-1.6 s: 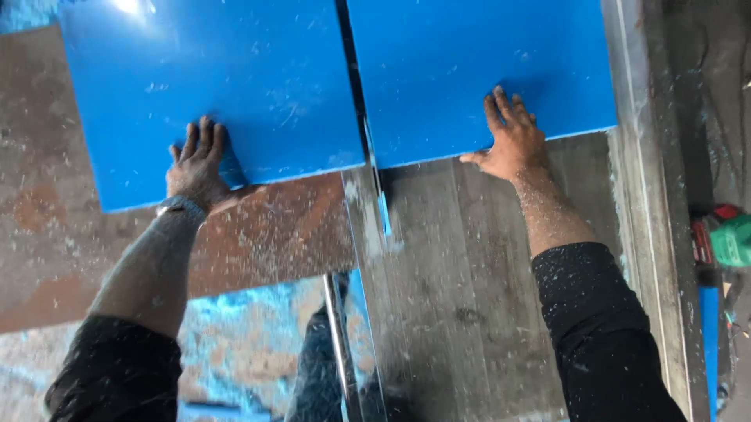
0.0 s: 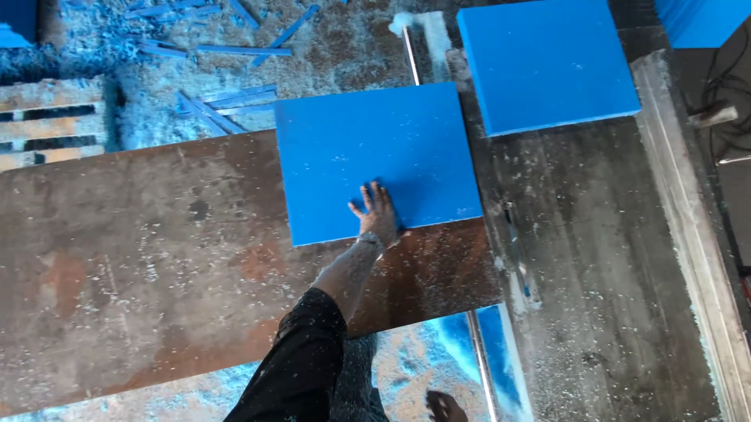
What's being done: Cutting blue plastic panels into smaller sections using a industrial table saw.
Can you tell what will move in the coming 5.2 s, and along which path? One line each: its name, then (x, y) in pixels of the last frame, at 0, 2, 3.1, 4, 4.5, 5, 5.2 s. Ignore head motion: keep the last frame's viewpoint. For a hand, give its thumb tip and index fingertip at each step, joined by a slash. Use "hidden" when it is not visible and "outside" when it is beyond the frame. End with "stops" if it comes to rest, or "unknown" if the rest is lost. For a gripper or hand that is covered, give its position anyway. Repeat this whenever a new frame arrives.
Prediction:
blue plastic panel: (378, 163) (475, 308) (634, 417) (618, 353) stops
blue plastic panel: (548, 64) (548, 64) (548, 64) (548, 64) (547, 64) (516, 64) (431, 93)
left hand: (409, 230)/(383, 189) (417, 298)/(379, 299) (533, 397)/(521, 395) (391, 130)/(392, 134) (472, 17)/(457, 39) (430, 61)/(415, 71) (336, 97)/(336, 105)
right hand: (436, 398)/(431, 392) outside outside (443, 391)/(435, 392) unknown

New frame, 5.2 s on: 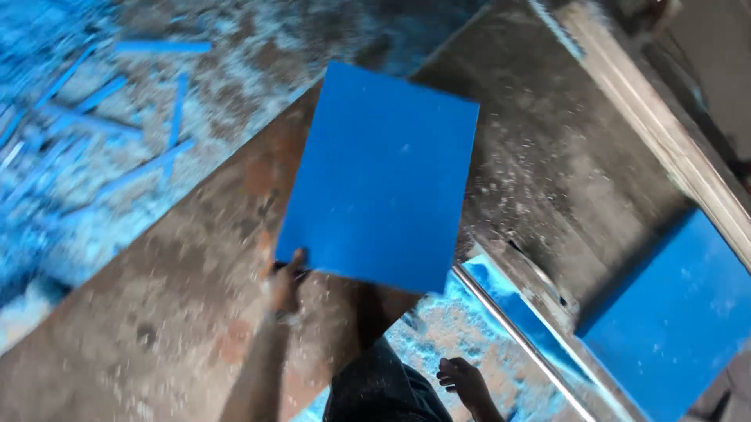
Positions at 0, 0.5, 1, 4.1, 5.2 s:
blue plastic panel: (675, 319) (675, 319) hidden (696, 333) (681, 325)
blue plastic panel: (379, 178) (151, 371) (106, 412) hidden hidden
left hand: (295, 254)/(298, 251) (203, 407)/(181, 410) outside outside/(646, 419) (674, 410)/(636, 413)
right hand: (445, 359)/(442, 372) (418, 377)/(418, 381) (269, 378)/(275, 366) outside (746, 311)/(746, 288)

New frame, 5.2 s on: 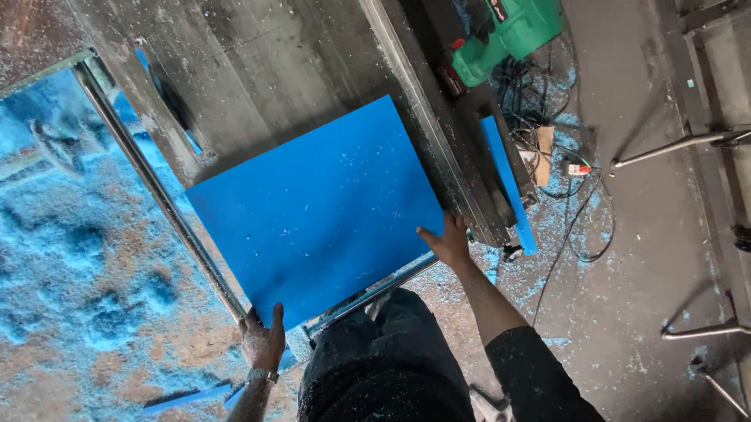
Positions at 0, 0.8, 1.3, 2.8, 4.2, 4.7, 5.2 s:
blue plastic panel: (317, 213) (317, 210) (327, 217) (328, 184) (335, 185) (332, 180) (328, 181)
left hand: (279, 307)/(254, 310) (258, 297)/(250, 303) (258, 276)/(242, 282) (300, 259)/(275, 239) (365, 265)/(343, 223) (362, 260)/(342, 222) (364, 257)/(342, 217)
right hand: (419, 231)/(439, 213) (443, 222)/(453, 212) (427, 237)/(427, 260) (418, 224)/(429, 234) (393, 244)/(388, 209) (391, 242)/(386, 206) (391, 238)/(385, 202)

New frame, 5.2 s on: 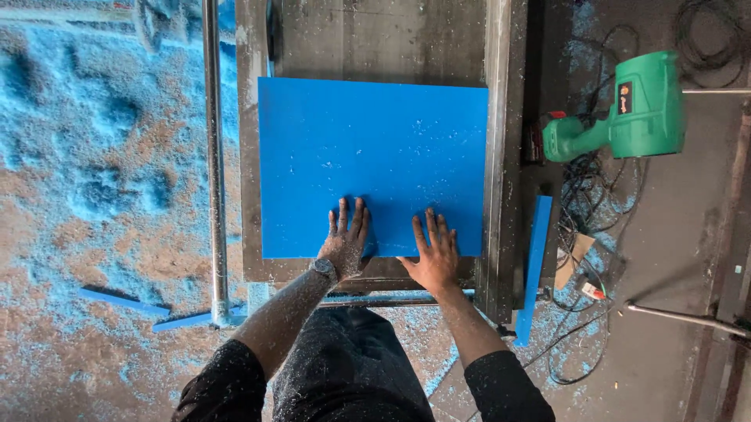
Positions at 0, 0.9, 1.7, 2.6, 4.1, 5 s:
blue plastic panel: (372, 169) (377, 157) (376, 145) (377, 129) (374, 96) (378, 65)
left hand: (365, 257)/(366, 208) (359, 236)/(367, 197) (368, 237)/(367, 187) (367, 223)/(366, 170) (368, 191)/(367, 136) (367, 168)/(365, 110)
right hand: (400, 253)/(414, 216) (401, 244)/(414, 206) (399, 232)/(414, 195) (400, 218)/(414, 179) (402, 186)/(417, 142) (400, 162)/(413, 116)

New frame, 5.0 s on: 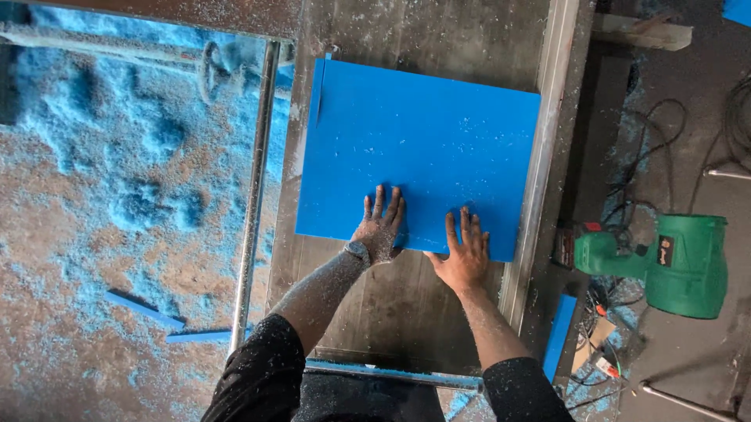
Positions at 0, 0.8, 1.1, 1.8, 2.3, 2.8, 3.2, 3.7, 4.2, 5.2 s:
blue plastic panel: (419, 159) (413, 138) (411, 128) (410, 110) (414, 98) (429, 88) (426, 75) (425, 58) (434, 4) outside
left hand: (395, 251)/(401, 199) (402, 228)/(405, 175) (404, 219)/(406, 166) (415, 200)/(413, 145) (415, 190)/(414, 133) (415, 173)/(418, 118) (418, 172)/(418, 111) (423, 150)/(420, 90) (431, 85)/(430, 22) (295, 400)/(292, 388)
right hand: (428, 251)/(447, 215) (434, 227)/(454, 189) (435, 219)/(455, 180) (436, 203)/(458, 162) (439, 191)/(460, 148) (442, 179)/(462, 135) (439, 168)/(463, 125) (441, 151)/(465, 107) (451, 184)/(468, 159) (433, 216)/(454, 197)

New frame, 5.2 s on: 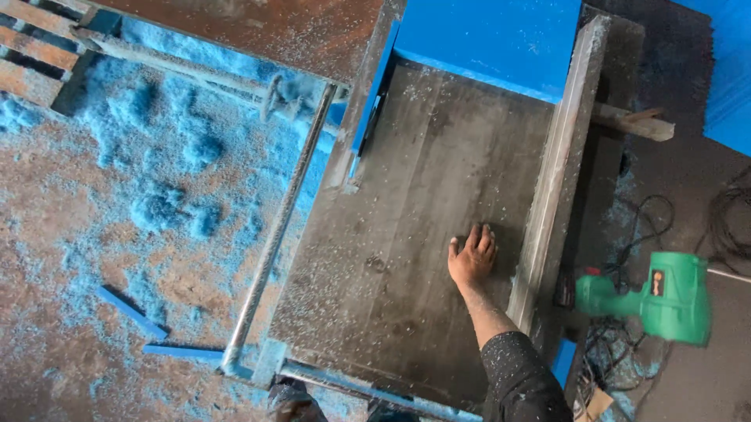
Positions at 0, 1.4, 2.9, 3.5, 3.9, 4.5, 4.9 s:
blue plastic panel: (490, 29) (490, 29) (490, 29) (490, 29) (496, 33) outside outside
narrow blue plastic strip: (375, 88) (375, 88) (358, 42) outside outside stops
left hand: (286, 409)/(284, 397) (105, 169)/(115, 164) outside outside outside outside outside
right hand: (453, 240)/(474, 224) (307, 256)/(331, 275) (221, 101)/(210, 104) outside outside outside (271, 41)/(264, 55)

